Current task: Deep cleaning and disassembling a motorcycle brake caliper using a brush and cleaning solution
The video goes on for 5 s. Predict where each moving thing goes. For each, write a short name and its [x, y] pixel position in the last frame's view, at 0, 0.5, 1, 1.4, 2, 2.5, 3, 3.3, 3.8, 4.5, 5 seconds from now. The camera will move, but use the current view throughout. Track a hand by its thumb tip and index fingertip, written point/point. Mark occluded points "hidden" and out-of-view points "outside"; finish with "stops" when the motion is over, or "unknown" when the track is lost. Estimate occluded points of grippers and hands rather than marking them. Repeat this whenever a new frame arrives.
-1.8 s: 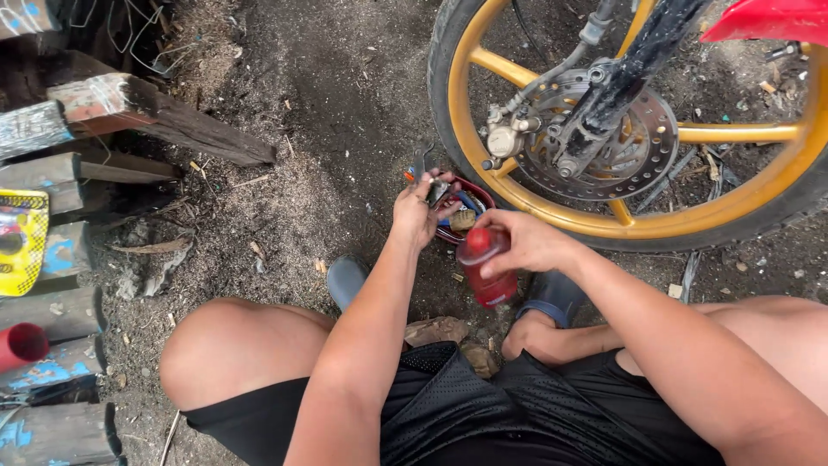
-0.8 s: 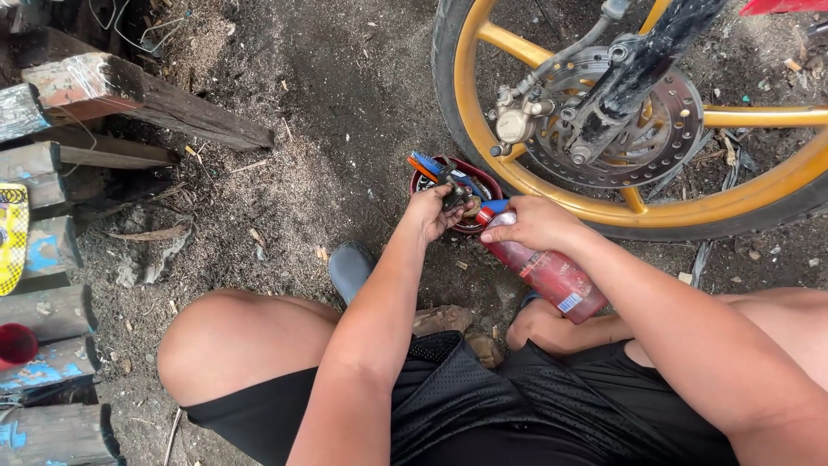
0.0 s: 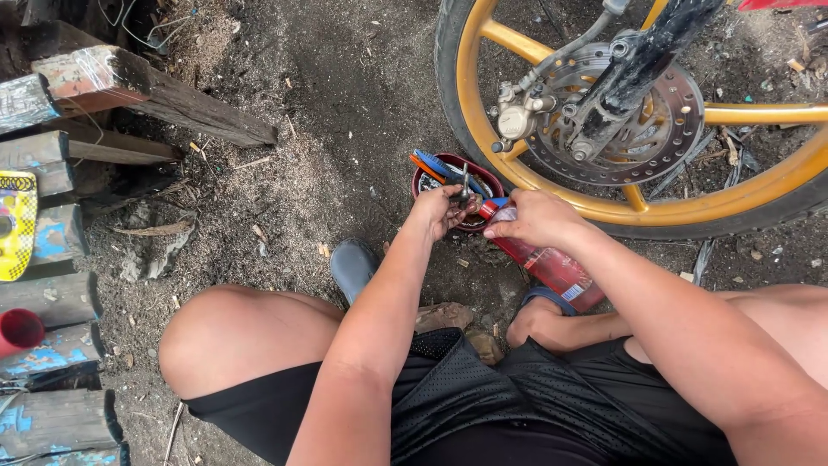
red plastic bottle: [547, 261] [479, 286] stops
metal caliper bracket with pins: [462, 192] [451, 196] [444, 197] [443, 197] [431, 159] [445, 167] [459, 161] [456, 158] [459, 185] [482, 202] [484, 203]
brownish scrap of sandpaper: [475, 205] [475, 205] [475, 205] [476, 204] [477, 203] [484, 209] [494, 219] [489, 208] [493, 221] [499, 242] [505, 212]
left hand: [459, 185]/[461, 190] [449, 193]/[446, 199] [442, 190]/[441, 191] [440, 191]/[446, 183] [451, 169]/[439, 150] [479, 191]/[459, 173] [470, 193]/[465, 175] [472, 186]/[458, 179] [476, 153]/[487, 151] [449, 202]/[488, 154] [468, 220]/[470, 239]
right hand: [485, 235]/[511, 214] [494, 299]/[465, 272] [512, 229]/[508, 222] [486, 212]/[487, 207] [499, 193]/[486, 183] [504, 196]/[490, 186] [502, 199]/[493, 190] [490, 190]/[478, 179] [496, 189]/[476, 208] [495, 208]/[478, 226] [511, 162]/[501, 192]

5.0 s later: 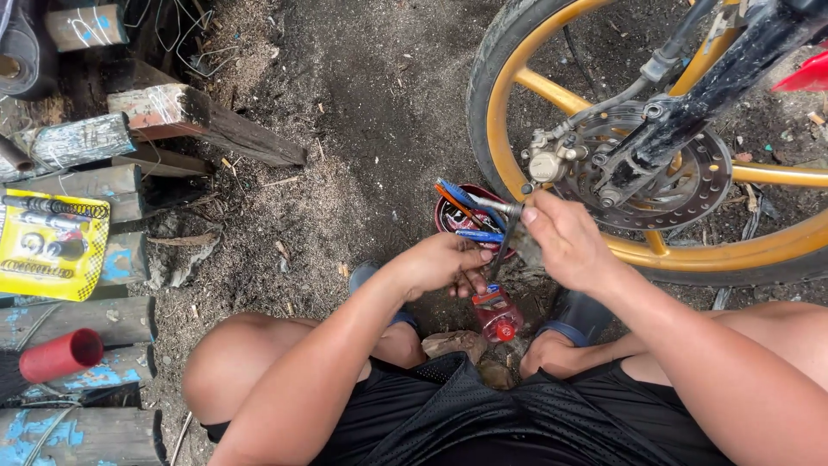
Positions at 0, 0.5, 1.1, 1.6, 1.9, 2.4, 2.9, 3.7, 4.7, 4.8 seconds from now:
metal caliper bracket with pins: [506, 237] [476, 252] [509, 241] [485, 233] [507, 245] [504, 243] [493, 260] [476, 252] [506, 251] [501, 257]
brownish scrap of sandpaper: [528, 249] [498, 311] [534, 251] [500, 284] [527, 262] [523, 261] [501, 310] [502, 306] [522, 262] [524, 259]
left hand: [489, 253]/[489, 270] [494, 209]/[493, 207] [483, 278]/[484, 291] [479, 204]/[479, 197] [485, 264]/[485, 265] [467, 281]/[467, 283] [502, 237]/[501, 235] [478, 226]/[479, 221] [479, 249]/[470, 270] [486, 216]/[470, 258]
right hand: [536, 201]/[523, 228] [495, 288]/[482, 271] [517, 213]/[524, 233] [495, 262]/[495, 270] [523, 224]/[508, 240] [521, 227]/[510, 235] [485, 279]/[475, 295] [491, 279]/[486, 299] [526, 246]/[512, 248] [517, 263]/[505, 273]

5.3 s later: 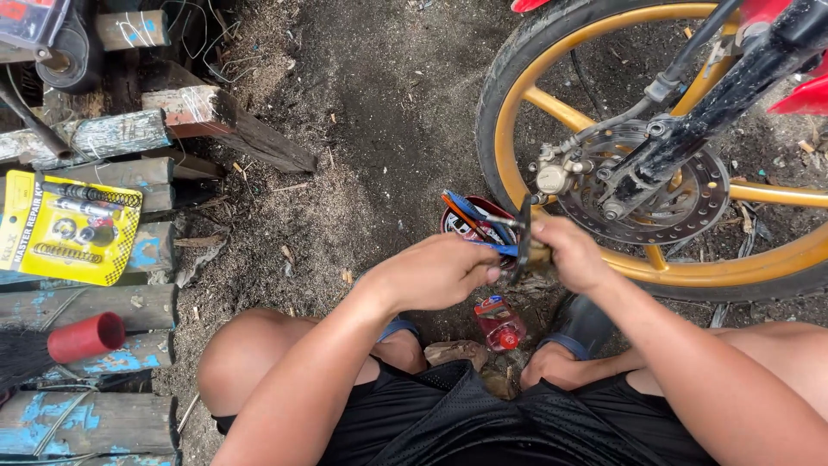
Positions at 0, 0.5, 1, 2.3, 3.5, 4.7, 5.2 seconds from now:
metal caliper bracket with pins: [521, 237] [492, 260] [500, 227] [510, 231] [515, 257] [486, 266] [523, 253]
brownish scrap of sandpaper: [538, 258] [510, 308] [521, 276] [518, 263] [535, 256] [507, 313] [541, 258]
left hand: [488, 263]/[492, 275] [500, 230]/[499, 232] [464, 193]/[468, 215] [493, 216]/[494, 238] [493, 282]/[491, 285] [485, 228]/[485, 224] [501, 292]/[494, 296]
right hand: [538, 225]/[525, 251] [502, 284]/[505, 308] [525, 234]/[496, 249] [514, 240]/[508, 270] [528, 224]/[527, 249] [499, 280]/[496, 310] [535, 221]/[532, 236]

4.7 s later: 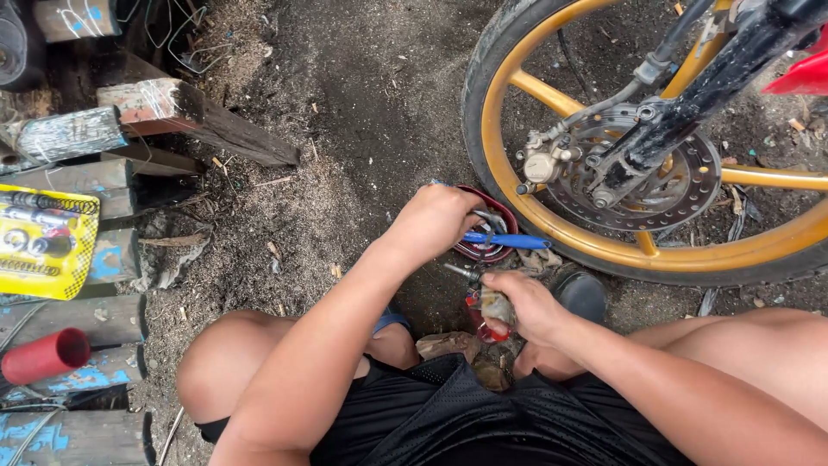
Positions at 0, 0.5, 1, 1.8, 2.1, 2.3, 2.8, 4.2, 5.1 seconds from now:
metal caliper bracket with pins: [474, 259] [511, 245] [480, 248] [472, 225] [478, 226] [480, 229] [501, 244] [499, 254] [498, 239]
brownish scrap of sandpaper: [497, 307] [529, 249] [499, 299] [522, 240] [518, 243] [521, 249] [522, 252] [520, 257] [526, 251]
left hand: [472, 220]/[471, 217] [489, 285]/[482, 289] [473, 210]/[474, 208] [450, 240]/[463, 236] [457, 249]/[466, 248] [457, 249]/[464, 249] [478, 283]/[477, 292] [467, 283]/[464, 295] [468, 258]/[478, 247]
right hand: [488, 274]/[485, 304] [522, 211]/[520, 227] [489, 267]/[476, 294] [526, 212]/[509, 221] [527, 208]/[503, 226] [527, 211]/[503, 233] [513, 218]/[510, 239] [512, 222]/[507, 236] [525, 224]/[515, 242]

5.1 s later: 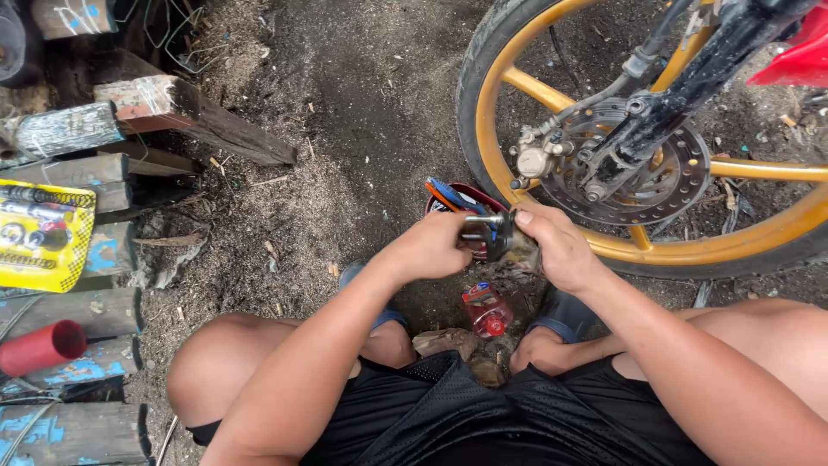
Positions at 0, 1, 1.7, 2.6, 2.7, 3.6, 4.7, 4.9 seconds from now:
red plastic bottle: [486, 311] [486, 311] [511, 279] [564, 281] [565, 281] [557, 276] [493, 303] [498, 309]
metal caliper bracket with pins: [494, 234] [435, 188] [458, 204] [477, 210] [476, 211] [476, 217] [466, 212] [456, 206]
brownish scrap of sandpaper: [521, 246] [473, 215] hidden hidden hidden hidden hidden hidden
left hand: [465, 254]/[474, 243] [445, 181]/[450, 205] [478, 208]/[457, 207] [474, 220]/[476, 214] [472, 218]/[475, 214] [473, 212]/[475, 215] [456, 214]/[445, 185] [452, 215]/[450, 193]
right hand: [520, 219]/[510, 238] [529, 285]/[500, 242] [502, 280]/[500, 250] [509, 251]/[536, 241] [509, 253]/[535, 242] [503, 252]/[531, 242] [509, 319]/[489, 294] [519, 312]/[493, 292]

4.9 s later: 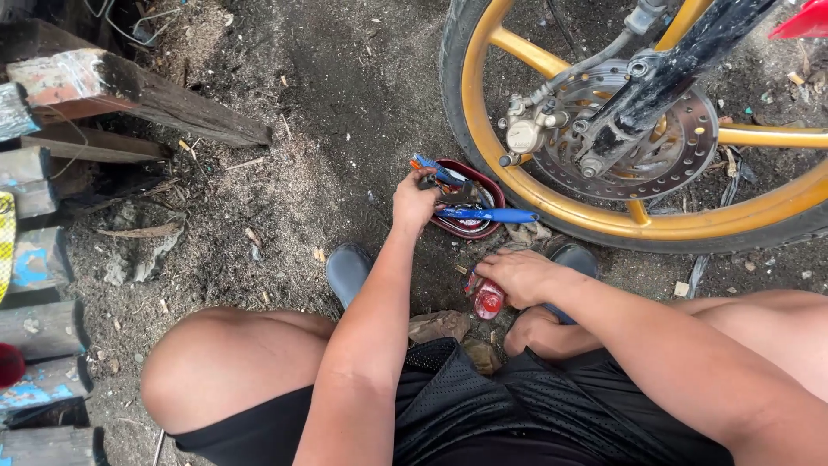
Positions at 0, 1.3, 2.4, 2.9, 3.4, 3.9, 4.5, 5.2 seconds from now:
metal caliper bracket with pins: [442, 185] [433, 188] [432, 187] [444, 167] [442, 162] [426, 151] [423, 147] [439, 156]
brownish scrap of sandpaper: hidden [481, 203] [461, 193] hidden hidden hidden hidden hidden
blue-handled brush: [489, 215] [489, 215] [484, 215] [501, 230] [460, 189] [454, 201] [453, 201] [445, 182]
left hand: [438, 195]/[436, 172] [427, 182]/[423, 198] [432, 188]/[435, 202] [448, 187]/[443, 180] [466, 198]/[456, 184] [449, 185]/[438, 168] [451, 186]/[437, 166] [468, 201]/[452, 177]
right hand: [510, 294]/[483, 274] [495, 202]/[491, 196] [507, 224]/[504, 205] [533, 284]/[529, 249] [491, 243]/[482, 211] [490, 259]/[482, 229] [490, 248]/[480, 216] [485, 227]/[476, 202]

